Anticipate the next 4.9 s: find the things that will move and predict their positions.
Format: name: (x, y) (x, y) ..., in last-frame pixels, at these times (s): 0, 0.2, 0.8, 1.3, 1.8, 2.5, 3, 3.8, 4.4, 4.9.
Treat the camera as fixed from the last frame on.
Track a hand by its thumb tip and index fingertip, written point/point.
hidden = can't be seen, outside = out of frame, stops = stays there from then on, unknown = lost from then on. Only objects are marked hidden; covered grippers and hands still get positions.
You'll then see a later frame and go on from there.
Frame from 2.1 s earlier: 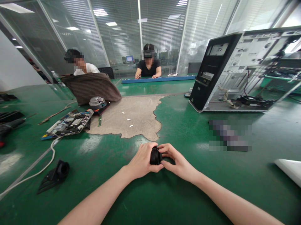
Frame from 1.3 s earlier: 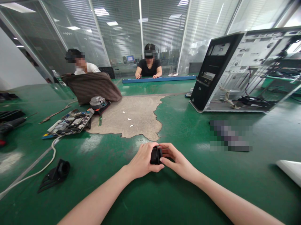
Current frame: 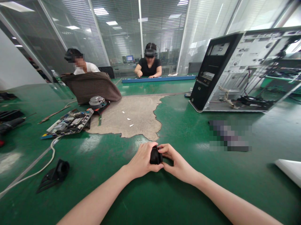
left hand: (160, 166)/(159, 146) (160, 165)/(158, 146) (159, 164)/(157, 145) (163, 172)/(161, 149) (162, 170)/(159, 148) (163, 169)/(159, 147) (162, 169)/(158, 147) stops
right hand: (162, 163)/(160, 154) (162, 161)/(160, 155) (164, 158)/(163, 147) (160, 167)/(157, 152) (160, 157)/(156, 150) (159, 156)/(160, 151) (159, 156)/(159, 152) (160, 160)/(158, 153) stops

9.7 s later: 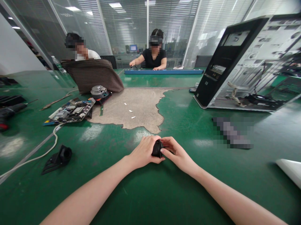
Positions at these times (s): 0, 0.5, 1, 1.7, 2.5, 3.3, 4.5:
right hand: (162, 150)/(161, 144) (162, 149)/(162, 144) (162, 150)/(162, 144) (164, 153)/(162, 146) (162, 160)/(163, 149) (162, 152)/(163, 147) (163, 154)/(162, 146)

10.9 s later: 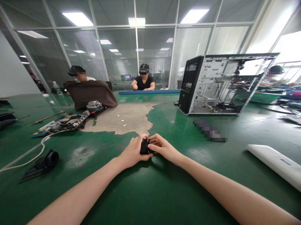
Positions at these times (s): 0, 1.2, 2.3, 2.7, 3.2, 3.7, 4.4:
right hand: (148, 147)/(150, 142) (149, 152)/(152, 144) (148, 147)/(151, 144) (148, 153)/(151, 144) (148, 152)/(151, 144) (148, 152)/(151, 144) (148, 146)/(149, 143)

